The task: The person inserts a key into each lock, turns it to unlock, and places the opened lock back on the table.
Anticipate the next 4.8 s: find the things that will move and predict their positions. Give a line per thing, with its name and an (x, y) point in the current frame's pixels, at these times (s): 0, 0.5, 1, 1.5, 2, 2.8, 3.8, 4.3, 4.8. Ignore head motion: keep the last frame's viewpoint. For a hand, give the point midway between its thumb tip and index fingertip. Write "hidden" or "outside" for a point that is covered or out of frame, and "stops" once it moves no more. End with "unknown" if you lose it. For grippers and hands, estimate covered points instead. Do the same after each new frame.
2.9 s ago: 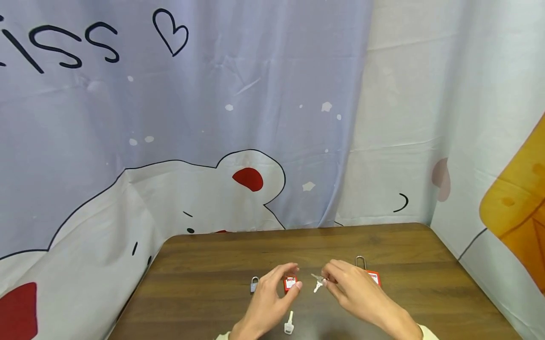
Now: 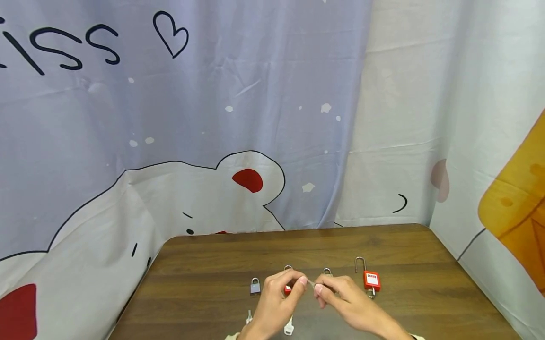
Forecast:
small brass padlock: (327, 273) (327, 273) (327, 273) (327, 273) (330, 276) (330, 272) (333, 268) (333, 255) (325, 240)
bunch of small silver keys: (313, 284) (326, 278) (340, 282) (347, 284) (352, 288) (355, 291) (358, 287) (353, 276) (345, 264)
left hand: (303, 279) (305, 272) (313, 261) (319, 258) (324, 263) (326, 273) (326, 271) (331, 258) (326, 244)
right hand: (314, 291) (327, 287) (341, 289) (347, 292) (353, 295) (355, 298) (358, 295) (354, 285) (347, 273)

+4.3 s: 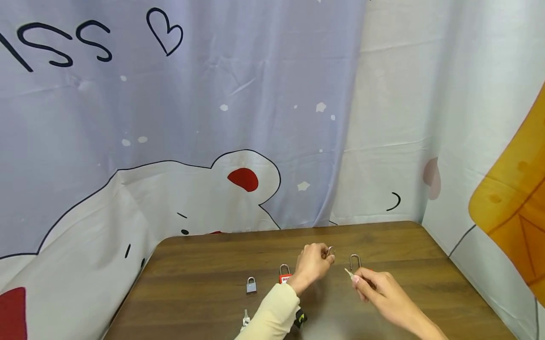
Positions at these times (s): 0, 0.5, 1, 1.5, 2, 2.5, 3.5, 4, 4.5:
small brass padlock: (329, 252) (321, 238) (310, 239) (307, 246) (307, 248) (307, 252) stops
bunch of small silver keys: (349, 273) (340, 261) (333, 261) (326, 263) (321, 265) (317, 268) stops
left hand: (327, 256) (321, 242) (312, 242) (305, 246) (303, 248) (303, 252) (304, 255) stops
right hand: (349, 281) (343, 270) (333, 269) (326, 271) (321, 273) (316, 275) stops

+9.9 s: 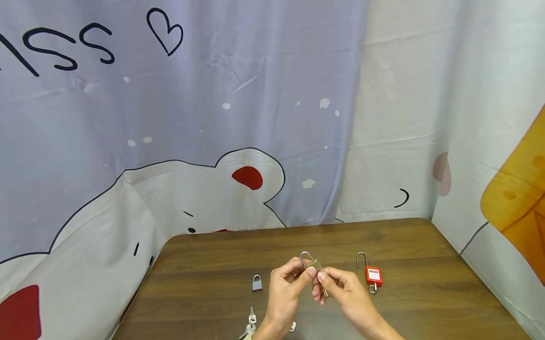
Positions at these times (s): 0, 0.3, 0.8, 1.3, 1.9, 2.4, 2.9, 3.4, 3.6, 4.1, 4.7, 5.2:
small brass padlock: (311, 262) (307, 263) (305, 269) (306, 275) (309, 282) (308, 290) (312, 287) (314, 287) (314, 281) (318, 262) (330, 259) (334, 269)
bunch of small silver keys: (322, 280) (316, 278) (308, 287) (306, 293) hidden hidden hidden hidden hidden hidden (328, 278) (333, 282)
left hand: (312, 268) (309, 265) (307, 272) (308, 277) (307, 284) (306, 289) (303, 286) (304, 285) (305, 279) (314, 263) (326, 263) (329, 270)
right hand: (312, 279) (309, 277) (319, 258) (306, 268) (309, 277) (317, 281) (321, 285) (321, 285) (323, 274) (335, 263) (345, 279) (347, 289)

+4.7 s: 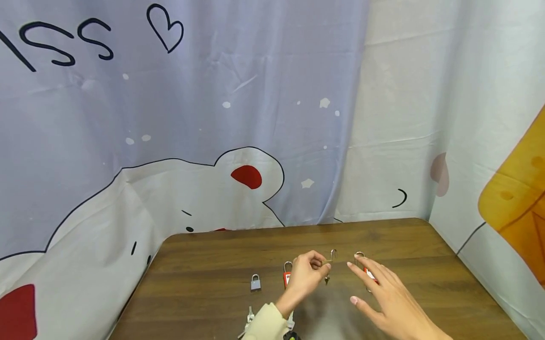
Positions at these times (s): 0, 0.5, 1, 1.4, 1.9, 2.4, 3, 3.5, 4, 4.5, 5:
small brass padlock: (330, 259) (333, 268) (329, 271) (328, 267) stops
left hand: (325, 262) (327, 270) (324, 270) (322, 270) (322, 268) (320, 262) (309, 251) (297, 253) (282, 259) (271, 268) (265, 277)
right hand: (344, 278) (346, 288) (344, 295) (344, 297) (344, 297) (343, 296) (330, 285) (321, 275) (309, 267) (298, 276) (290, 299)

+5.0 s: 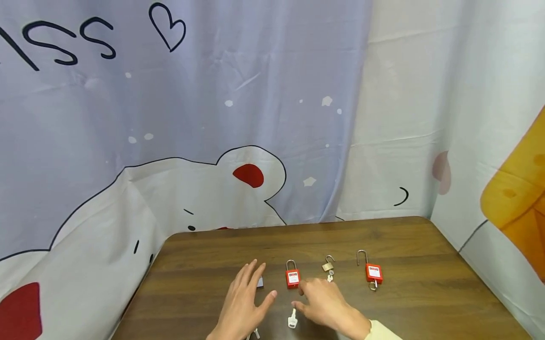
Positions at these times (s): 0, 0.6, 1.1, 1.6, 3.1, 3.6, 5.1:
single large silver key: (293, 319) (292, 315) (290, 316) (288, 317) (290, 315) (291, 306) (319, 267)
left hand: (268, 275) (266, 282) (266, 282) (266, 285) (265, 288) (263, 286) (292, 265)
right hand: (293, 297) (289, 313) (291, 317) (296, 316) (295, 319) (293, 310) (319, 271)

